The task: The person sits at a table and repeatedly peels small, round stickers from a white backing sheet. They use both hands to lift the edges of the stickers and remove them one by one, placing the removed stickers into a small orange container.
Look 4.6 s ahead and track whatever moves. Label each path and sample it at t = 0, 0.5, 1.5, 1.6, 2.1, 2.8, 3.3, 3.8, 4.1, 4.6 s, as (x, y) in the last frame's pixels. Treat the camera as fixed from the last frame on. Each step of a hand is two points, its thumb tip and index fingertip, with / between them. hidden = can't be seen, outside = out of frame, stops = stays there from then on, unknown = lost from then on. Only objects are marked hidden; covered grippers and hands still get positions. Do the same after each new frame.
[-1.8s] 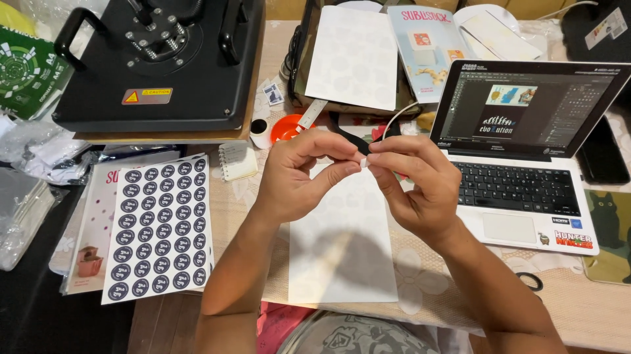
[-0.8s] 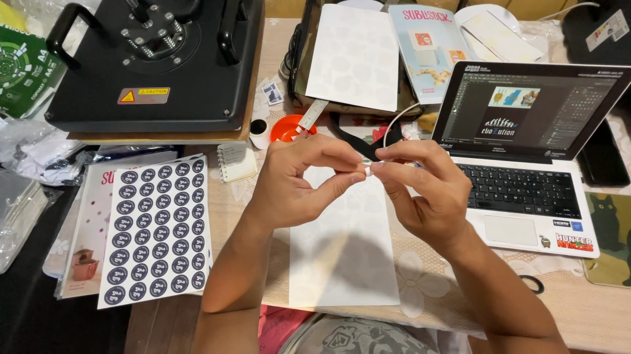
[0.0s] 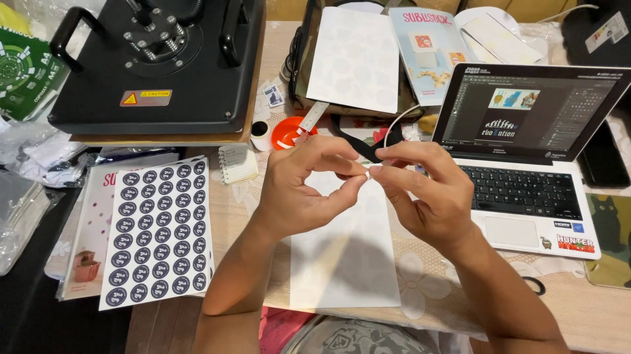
white sheet with faint printed shapes: (344, 238) (344, 238) (344, 238) (344, 238) (344, 238) (341, 184) (328, 133) (362, 184) (366, 190) (320, 164)
small white adhesive strip: (368, 173) (377, 169) (457, 113) (437, 116) (420, 157) (415, 190) (411, 209) stops
left hand: (358, 178)/(356, 158) (370, 174)/(369, 164) (307, 178)/(298, 170) (302, 196)/(290, 173) (330, 204)/(337, 164) (298, 142)/(298, 129) (256, 169)/(236, 167) (255, 240)/(277, 207) (315, 204)/(308, 188) (288, 184)/(276, 170)
right hand: (383, 171)/(374, 175) (387, 168)/(381, 171) (474, 106)/(466, 104) (455, 107)/(447, 106) (437, 162)/(422, 160) (414, 217)/(415, 181) (407, 171)/(418, 154) (421, 126)/(428, 89) (378, 122)/(383, 97) (367, 173)/(367, 133)

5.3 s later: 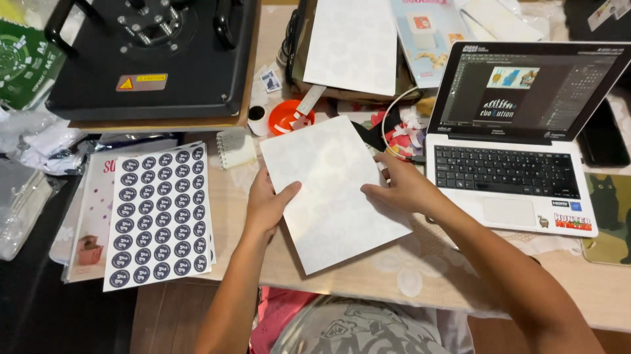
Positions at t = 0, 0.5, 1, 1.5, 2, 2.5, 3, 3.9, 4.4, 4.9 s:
white sheet with faint printed shapes: (333, 192) (328, 202) (292, 202) (299, 199) (321, 216) (321, 181) (320, 176) (327, 183) (335, 183) (295, 136)
small white adhesive strip: hidden hidden hidden hidden (404, 165) (389, 158) (391, 160) (389, 170) hidden hidden
left hand: (298, 181)/(281, 168) (302, 192)/(292, 180) (265, 196)/(260, 188) (273, 192)/(266, 184) (298, 199)/(285, 179) (290, 180)/(273, 171) (293, 178)/(275, 175) (298, 184)/(281, 180) (305, 187)/(289, 183) (264, 146)/(243, 136)
right hand: (366, 188)/(375, 161) (364, 206)/(372, 172) (421, 193)/(410, 177) (409, 187)/(404, 186) (412, 172)/(412, 167) (398, 160)/(398, 157) (400, 162)/(400, 158) (400, 172)/(405, 155) (392, 178)/(399, 157) (374, 192)/(378, 170)

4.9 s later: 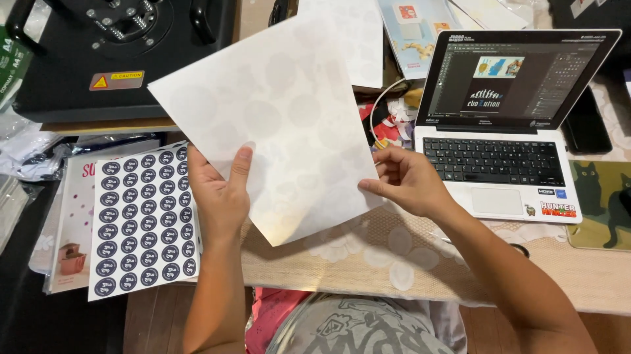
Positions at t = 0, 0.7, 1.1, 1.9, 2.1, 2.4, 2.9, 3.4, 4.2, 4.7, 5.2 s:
white sheet with faint printed shapes: (280, 133) (313, 206) (315, 217) (319, 221) stops
small white adhesive strip: hidden hidden hidden hidden hidden hidden hidden hidden (343, 138) (365, 175) (362, 188)
left hand: (246, 144)/(224, 136) (260, 217)/(218, 198) (263, 241)/(241, 244) (270, 130)/(271, 129) (279, 126)/(280, 126) (285, 128)/(285, 126) (273, 124)/(281, 110) (280, 121)/(274, 121) (338, 131)/(351, 115) (351, 182)/(358, 174) (352, 190)/(359, 187)
right hand: (363, 186)/(366, 164) (384, 199)/(378, 182) (371, 187)/(366, 166) (366, 195)/(372, 172) (366, 195)/(373, 172) (367, 194)/(373, 172) (368, 196)/(373, 172) (362, 187)/(365, 161) (353, 142)/(347, 145) (381, 161)/(376, 184) (384, 176)/(371, 195)

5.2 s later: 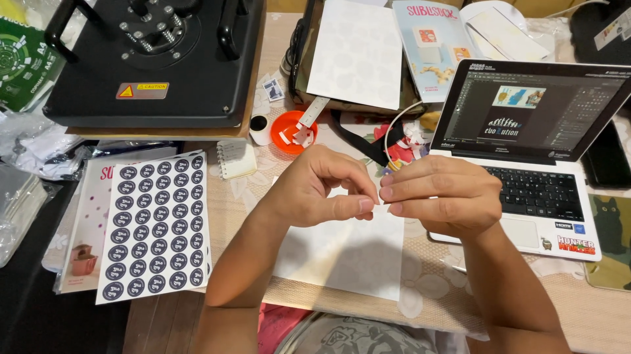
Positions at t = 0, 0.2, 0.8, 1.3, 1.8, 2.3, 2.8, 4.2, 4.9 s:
white sheet with faint printed shapes: (331, 237) (331, 237) (331, 237) (331, 237) (331, 237) (331, 237) (331, 237) (340, 207) (339, 206)
small white adhesive strip: (382, 206) (383, 209) (382, 207) (381, 192) (409, 148) (470, 126) (437, 139) (396, 165) (401, 177)
left hand: (372, 208)/(378, 205) (374, 211)/(383, 211) (374, 214)/(381, 209) (376, 196)/(384, 201) (371, 176)/(378, 183) (404, 131)/(400, 139) (344, 228)/(342, 189) (364, 186)/(371, 186) (368, 179)/(376, 179)
right hand: (405, 197)/(391, 215) (406, 193)/(392, 214) (408, 191)/(388, 214) (374, 209)/(379, 190) (429, 150)/(419, 157) (496, 111)/(495, 105) (448, 126)/(453, 121) (406, 163)/(398, 148) (413, 177)/(394, 157)

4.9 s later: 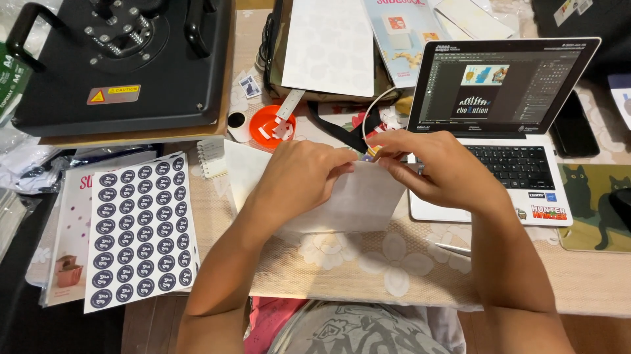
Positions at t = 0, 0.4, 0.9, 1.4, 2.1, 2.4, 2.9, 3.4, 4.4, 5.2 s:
white sheet with faint printed shapes: (317, 195) (318, 195) (317, 194) (320, 200) (318, 196) (318, 194) (333, 140) (306, 118) (309, 154) (318, 159)
left hand: (344, 166)/(352, 165) (350, 164)/(353, 165) (359, 173)/(361, 165) (358, 171)/(363, 168) (363, 177)/(369, 173) (363, 168)/(367, 168) (299, 119)/(296, 127) (221, 112)/(225, 115) (271, 157)/(250, 124) (276, 176)/(264, 155)
right hand: (386, 160)/(366, 142) (385, 165)/(367, 143) (377, 167)/(367, 153) (382, 171)/(366, 166) (377, 180)/(371, 166) (373, 169)/(371, 163) (403, 143)/(411, 112) (375, 146)/(383, 122) (374, 185)/(389, 137) (381, 212)/(377, 173)

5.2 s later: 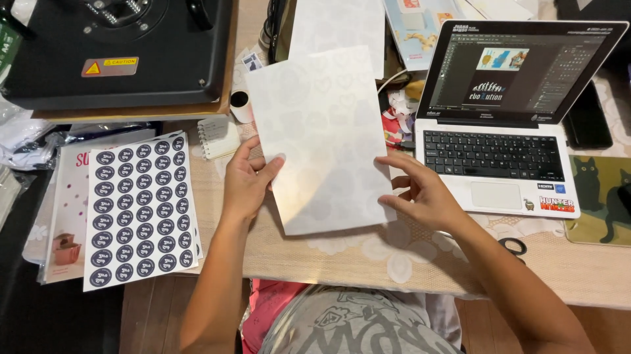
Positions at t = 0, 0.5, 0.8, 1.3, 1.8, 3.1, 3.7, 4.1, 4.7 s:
white sheet with faint printed shapes: (323, 144) (332, 160) (327, 149) (333, 117) (327, 188) (306, 204) stops
small white adhesive strip: hidden hidden hidden hidden hidden hidden (326, 150) (370, 157) (382, 163)
left hand: (280, 159)/(267, 138) (296, 165)/(274, 149) (288, 155)/(267, 135) (285, 125)/(257, 96) (297, 227)/(282, 202) (288, 204)/(287, 205) (324, 155)/(322, 142) (362, 159)/(364, 154) (377, 167)/(379, 158)
right hand: (386, 200)/(383, 160) (380, 204)/(378, 172) (380, 199)/(381, 166) (396, 182)/(402, 143) (385, 204)/(380, 172) (274, 112)/(278, 117) (334, 149)/(333, 148) (379, 161)/(376, 149) (388, 161)/(387, 147)

